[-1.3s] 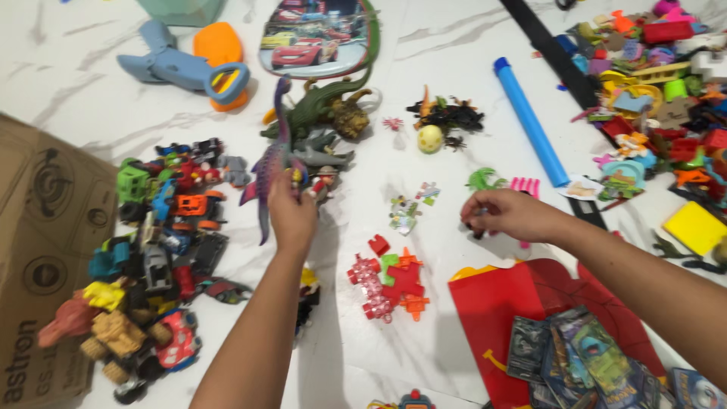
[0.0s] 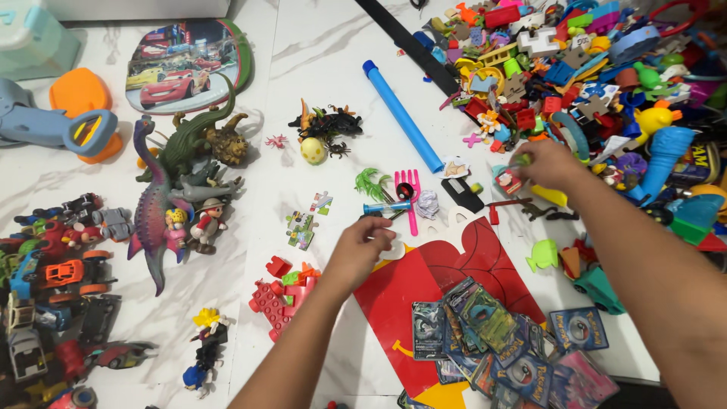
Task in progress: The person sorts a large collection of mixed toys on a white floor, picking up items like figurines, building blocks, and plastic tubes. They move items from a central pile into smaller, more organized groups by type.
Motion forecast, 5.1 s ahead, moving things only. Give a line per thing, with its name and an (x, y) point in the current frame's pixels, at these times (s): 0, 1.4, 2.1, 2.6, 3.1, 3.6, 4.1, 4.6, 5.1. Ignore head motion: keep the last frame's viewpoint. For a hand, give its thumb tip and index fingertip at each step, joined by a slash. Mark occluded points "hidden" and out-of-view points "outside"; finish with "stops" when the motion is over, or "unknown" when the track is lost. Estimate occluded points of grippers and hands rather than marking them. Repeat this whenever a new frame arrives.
red picture puzzle piece: (508, 182) (260, 265) (250, 254) (299, 224) stops
green picture puzzle piece: (521, 160) (290, 220) (315, 227) stops
small teal toy plate: (502, 189) (502, 189) (502, 189) (502, 189) (501, 172) (511, 169) (378, 227) (398, 224) (341, 263)
left hand: (384, 242)/(390, 226) (273, 256)/(280, 253) (255, 249)/(257, 247) (289, 225)/(280, 217) (389, 203)/(389, 203) (415, 234)/(414, 226) (377, 208)/(386, 209) (369, 223)/(372, 230) (295, 251)/(308, 247)
right hand: (512, 176)/(514, 166) (300, 223)/(298, 221) (338, 215)/(330, 210) (402, 198)/(392, 186) (509, 189)/(511, 160) (519, 181)/(516, 159) (400, 233)/(379, 221) (404, 226)/(392, 206) (347, 253)/(342, 238)

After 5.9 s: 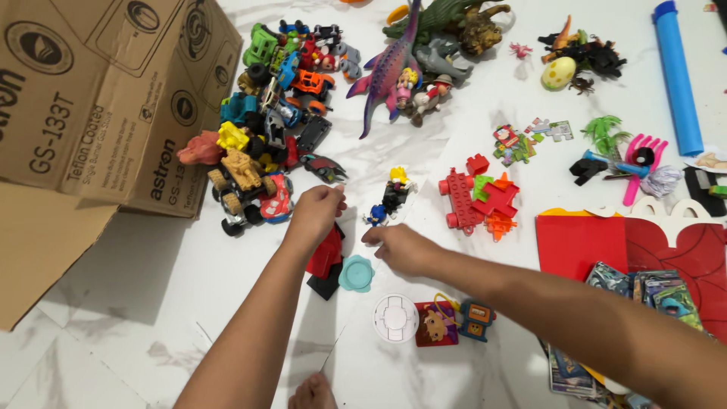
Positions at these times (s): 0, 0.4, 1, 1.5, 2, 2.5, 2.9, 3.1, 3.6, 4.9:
small dark olive toy creature: outside outside outside (701, 166) (630, 105) (565, 52) (560, 73) (560, 73) (560, 73) hidden
teal ring rattle: outside outside outside outside outside outside outside outside (717, 160) (541, 126)
small red Happy Meal card: hidden hidden hidden hidden hidden hidden hidden outside (714, 152) (683, 333)
left hand: (341, 187)/(343, 200) (444, 143)/(451, 159) (602, 162)/(584, 184) (595, 172)/(583, 191) (629, 116)/(620, 103) (574, 79)/(545, 44) (591, 122)/(584, 103) (596, 145)/(591, 136) (663, 158)/(646, 165) (510, 134)/(512, 124)
right hand: (380, 253)/(365, 240) (449, 182)/(438, 168) outside (723, 215)/outside (640, 103)/(623, 109) (668, 140)/(662, 131) outside outside (721, 155)/(695, 140) (644, 255)/(616, 255)

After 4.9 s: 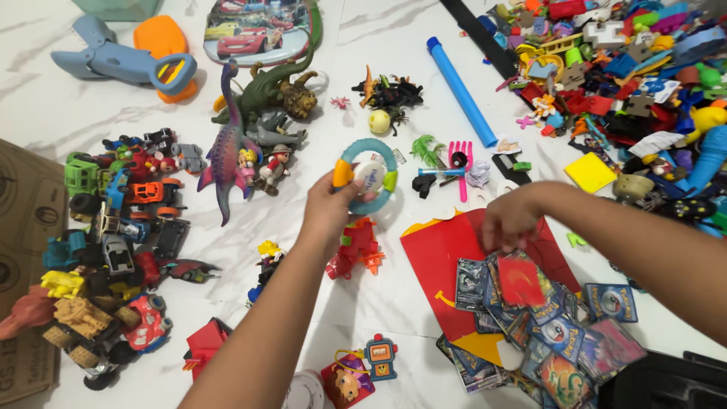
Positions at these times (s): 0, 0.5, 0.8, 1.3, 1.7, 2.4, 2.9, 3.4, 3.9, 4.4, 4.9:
teal ring rattle: (367, 176) (421, 187) (395, 210) (275, 174) (269, 114) (273, 125) stops
yellow square picture card: (591, 173) (591, 173) (591, 173) (591, 173) (591, 173) (591, 173) (572, 168) (455, 172) (379, 310) (345, 345) (345, 345)
left hand: (358, 181)/(360, 169) (403, 212)/(401, 166) (385, 206)/(384, 196) (268, 175)/(263, 170) (265, 141)/(268, 144) (438, 188)/(442, 175) (445, 182)/(450, 174) (439, 183)/(431, 177) (357, 290)/(361, 279) (348, 265)/(344, 262) (420, 214)/(426, 205)
right hand: (514, 244)/(496, 250) (421, 173)/(408, 159) (407, 201)/(402, 181) (447, 227)/(430, 219) (451, 209)/(436, 202) (462, 167)/(452, 162) (575, 182)/(585, 165) (472, 166)/(453, 152) (389, 293)/(369, 284) (373, 299)/(360, 290) (549, 161)/(541, 153)

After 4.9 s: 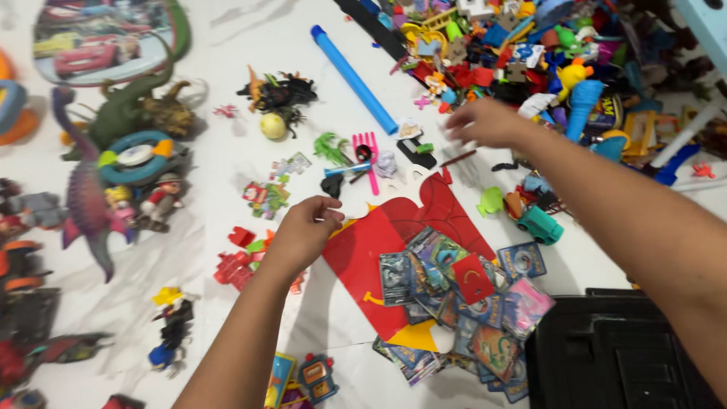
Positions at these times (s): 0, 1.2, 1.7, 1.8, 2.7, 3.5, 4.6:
mini toy skateboard: hidden hidden (497, 102) (496, 101) (315, 169) (148, 261) hidden
small black toy figure: (505, 166) (505, 166) (505, 166) (505, 166) (505, 178) (362, 160) (339, 167)
left hand: (333, 219)/(339, 207) (345, 211)/(350, 205) (350, 200)/(355, 198) (354, 196)/(360, 193) (320, 184)/(327, 173) (207, 237)/(210, 234) outside/(3, 268)
right hand: (456, 137)/(449, 130) (492, 122)/(476, 111) (501, 124)/(508, 113) (500, 122)/(506, 112) (511, 187)/(510, 178) (363, 144)/(351, 131) (56, 322)/(32, 298)

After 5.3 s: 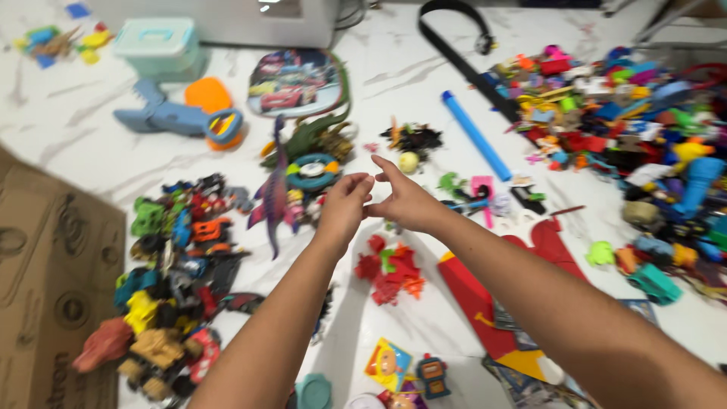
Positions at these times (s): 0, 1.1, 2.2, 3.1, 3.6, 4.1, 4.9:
brown toy spider: hidden hidden (612, 262) (561, 223) (521, 200) (521, 204) (404, 131)
left hand: (368, 178)/(368, 176) (581, 181)/(565, 177) (555, 246)/(546, 240) (543, 216)/(539, 204) (518, 199)/(508, 178) (523, 191)/(523, 194) (382, 136)/(369, 131)
right hand: (364, 212)/(374, 154) (647, 162)/(680, 141) (618, 254)/(609, 251) (622, 230)/(627, 224) (629, 227)/(625, 220) (532, 186)/(526, 182) (488, 170)/(476, 164)

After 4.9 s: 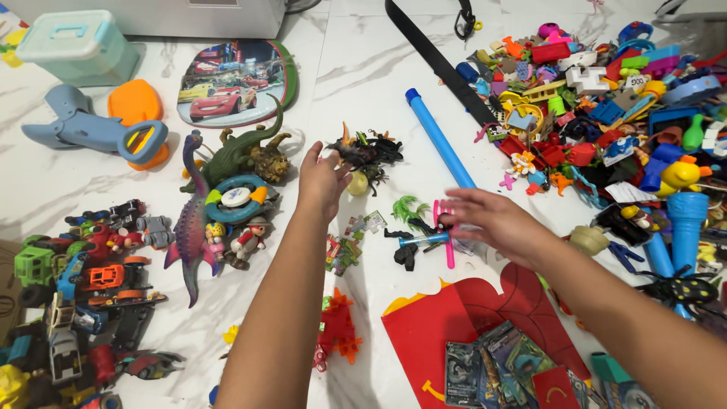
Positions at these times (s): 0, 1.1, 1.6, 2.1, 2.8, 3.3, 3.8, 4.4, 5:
yellow spotted toy egg: (357, 183) (361, 192) (341, 176) (347, 179) (342, 196) stops
olive figure with teal base: (587, 240) (587, 240) (587, 240) (561, 233) (406, 220) (262, 380) (188, 372) (211, 367) (207, 369)
left hand: (335, 153)/(322, 144) (361, 220)/(372, 200) (352, 219)/(355, 182) (360, 217)/(359, 189) (428, 257)/(415, 234) outside/(265, 363) (179, 394)/(180, 355) (200, 401)/(206, 344) outside/(186, 336)
right hand: (459, 210)/(447, 196) (483, 227)/(471, 218) (488, 235)/(475, 226) (564, 252)/(563, 218) (426, 284)/(418, 210) (377, 382)/(350, 345) (355, 381)/(333, 356) (384, 370)/(366, 342) (367, 377)/(344, 349)

